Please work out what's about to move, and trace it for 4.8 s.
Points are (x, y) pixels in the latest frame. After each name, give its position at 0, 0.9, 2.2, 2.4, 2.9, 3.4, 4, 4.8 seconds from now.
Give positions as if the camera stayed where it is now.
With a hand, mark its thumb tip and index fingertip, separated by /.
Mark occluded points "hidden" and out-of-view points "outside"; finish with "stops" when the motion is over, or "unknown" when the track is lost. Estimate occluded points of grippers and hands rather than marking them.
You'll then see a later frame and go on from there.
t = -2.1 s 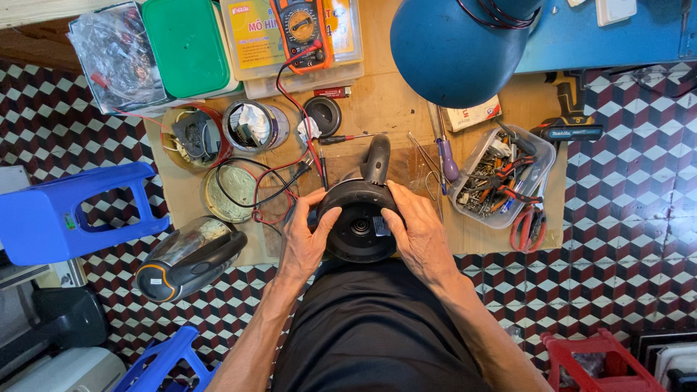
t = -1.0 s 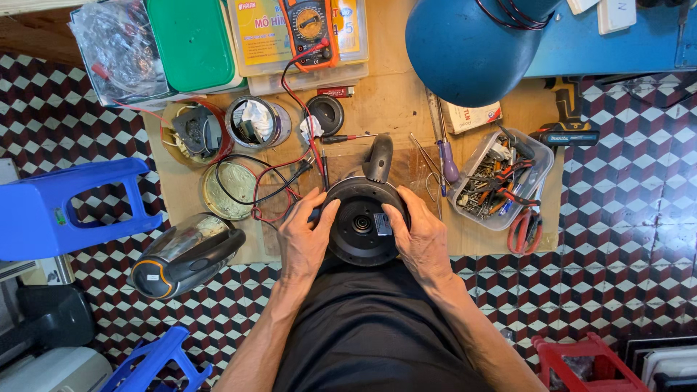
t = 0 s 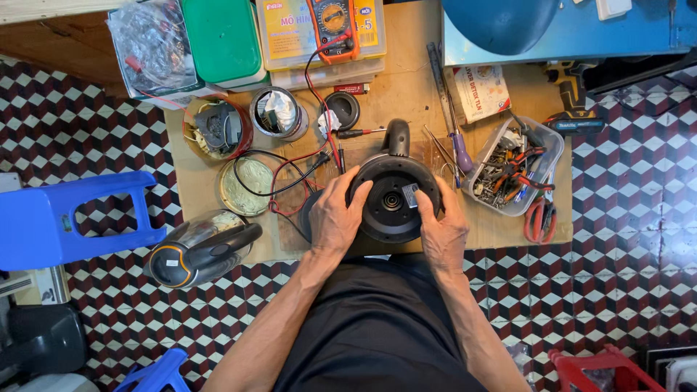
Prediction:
electric kettle with round black bottom: (392, 196) (386, 200) (417, 188) (422, 174) (424, 161) (429, 162) (424, 172) (412, 175)
left hand: (368, 186)/(355, 169) (367, 183)/(355, 171) (392, 194)/(372, 181) (399, 183)/(375, 168) (403, 173)/(376, 164) (444, 205)/(382, 162) (415, 188)/(379, 172) (374, 185)/(362, 180)
right hand: (419, 193)/(431, 175) (416, 188)/(421, 178) (433, 161)/(433, 145) (435, 147)/(432, 134) (430, 132)/(427, 120) (436, 132)/(434, 120) (434, 144)/(435, 127) (406, 209)/(406, 153)

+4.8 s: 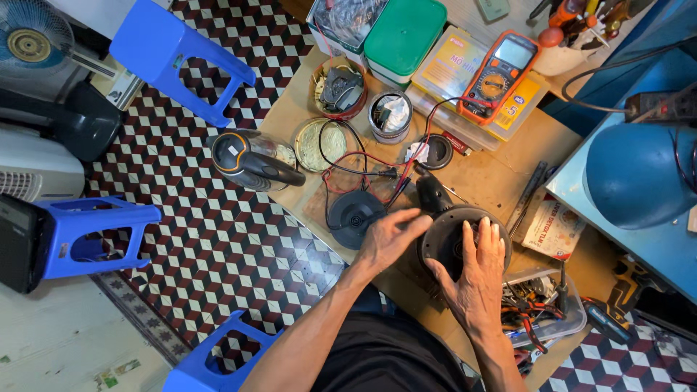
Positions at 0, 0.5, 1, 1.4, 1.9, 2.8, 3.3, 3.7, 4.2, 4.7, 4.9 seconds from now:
electric kettle with round black bottom: (460, 242) (453, 262) (455, 264) (457, 264) (457, 265) (454, 262) (451, 264) (453, 260) (448, 253) (457, 242) (453, 246)
left hand: (422, 223)/(413, 212) (368, 166)/(372, 159) (358, 191)/(357, 184) (361, 183)/(366, 172) (360, 190)/(358, 183) (367, 170)/(363, 167) (374, 168)/(371, 165) (376, 171)/(373, 166) (373, 160)/(373, 162) (451, 248)/(451, 241) (454, 247)/(451, 242)
right hand: (431, 261)/(470, 222) (424, 279)/(460, 237) (426, 281)/(465, 239) (427, 282)/(466, 240) (425, 283)/(465, 240) (422, 281)/(461, 237) (419, 281)/(459, 241) (419, 275)/(458, 236) (415, 269)/(455, 230) (431, 265)/(468, 232) (470, 266)/(482, 244)

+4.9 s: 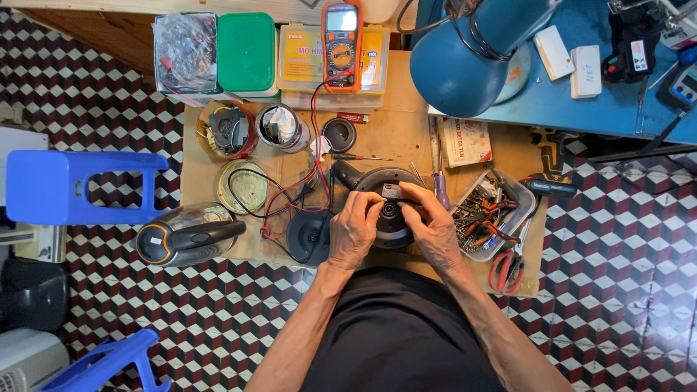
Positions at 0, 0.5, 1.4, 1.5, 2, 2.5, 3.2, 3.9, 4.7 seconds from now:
left hand: (380, 203)/(375, 200) (388, 205)/(384, 202) (388, 199)/(389, 188) (388, 199)/(388, 188) (388, 197)/(387, 186) (388, 197)/(391, 184) (391, 196)/(395, 183) (385, 185)/(394, 177) (366, 199)/(336, 167)
right hand: (403, 209)/(402, 186) (397, 201)/(392, 200) (412, 206)/(414, 201) (411, 206)/(413, 201) (408, 200)/(413, 197) (412, 215)/(417, 203) (398, 208)/(402, 202) (393, 228)/(394, 220) (388, 226)/(393, 220)

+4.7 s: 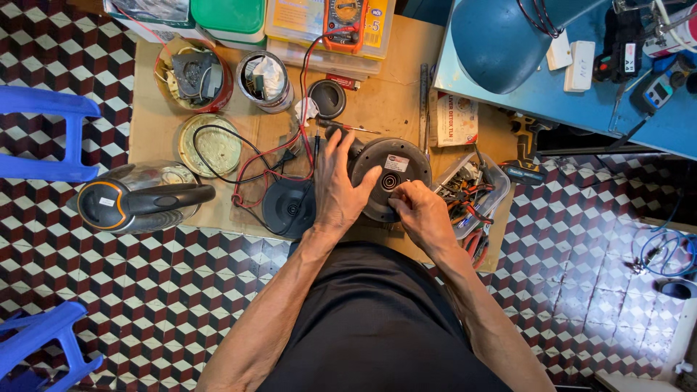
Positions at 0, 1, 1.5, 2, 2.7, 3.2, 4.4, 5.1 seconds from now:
yellow and black cordless drill: (523, 147) (523, 147) (523, 147) (523, 147) (523, 147) (523, 147) (523, 147) (530, 171)
left hand: (375, 171)/(349, 132) (384, 175)/(352, 133) (387, 172)/(357, 128) (387, 167)/(356, 126) (391, 176)/(354, 136) (389, 177)/(350, 139) (384, 179)/(347, 138) (389, 183)/(348, 146)
right hand: (391, 202)/(396, 196) (397, 214)/(397, 193) (397, 219)/(395, 195) (418, 183)/(420, 174) (419, 171)/(424, 174) (419, 170)/(424, 172) (543, 171)/(526, 179) (523, 161)/(526, 163)

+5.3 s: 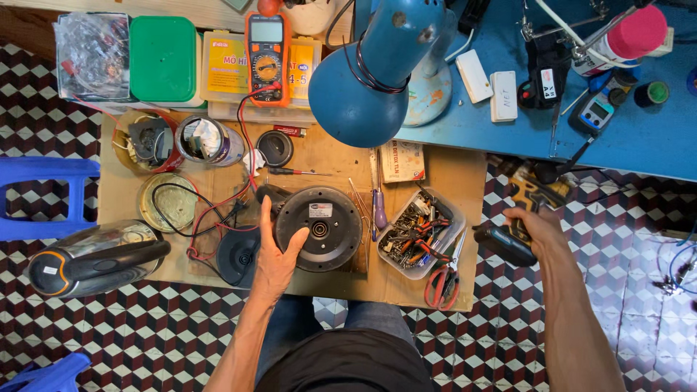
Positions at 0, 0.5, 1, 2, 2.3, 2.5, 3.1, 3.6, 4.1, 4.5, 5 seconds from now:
yellow and black cordless drill: (525, 212) (513, 367) (451, 348) (423, 342) (422, 335) (420, 333) (412, 327) (414, 326) (399, 327) (383, 318) (382, 316)
right hand: (507, 211)/(513, 210) (531, 372)/(518, 329) (428, 353)/(436, 318) (397, 346)/(405, 337) (392, 342)/(405, 333) (388, 340)/(403, 335) (382, 334)/(396, 325) (381, 337)/(402, 317) (372, 349)/(380, 319) (343, 330)/(356, 304) (341, 325)/(355, 301)

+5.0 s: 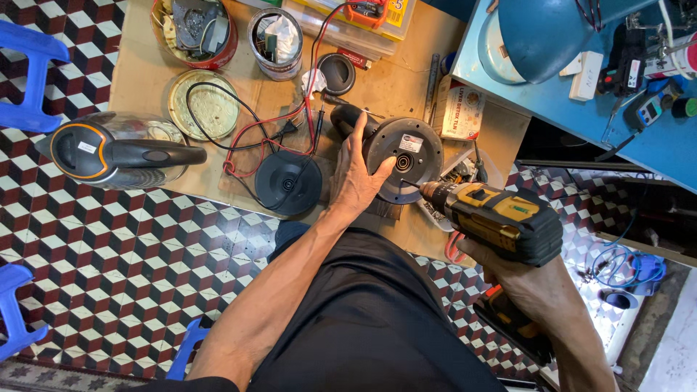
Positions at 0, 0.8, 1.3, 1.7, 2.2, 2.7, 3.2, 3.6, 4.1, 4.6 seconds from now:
yellow and black cordless drill: (500, 237) (480, 240) (489, 242) (513, 246) (509, 242) stops
right hand: (461, 243)/(464, 226) (447, 257)/(453, 237) (453, 257)/(460, 233) (472, 247)/(479, 235) (470, 243)/(475, 244) (473, 243)/(479, 242) (473, 244)/(478, 246) stops

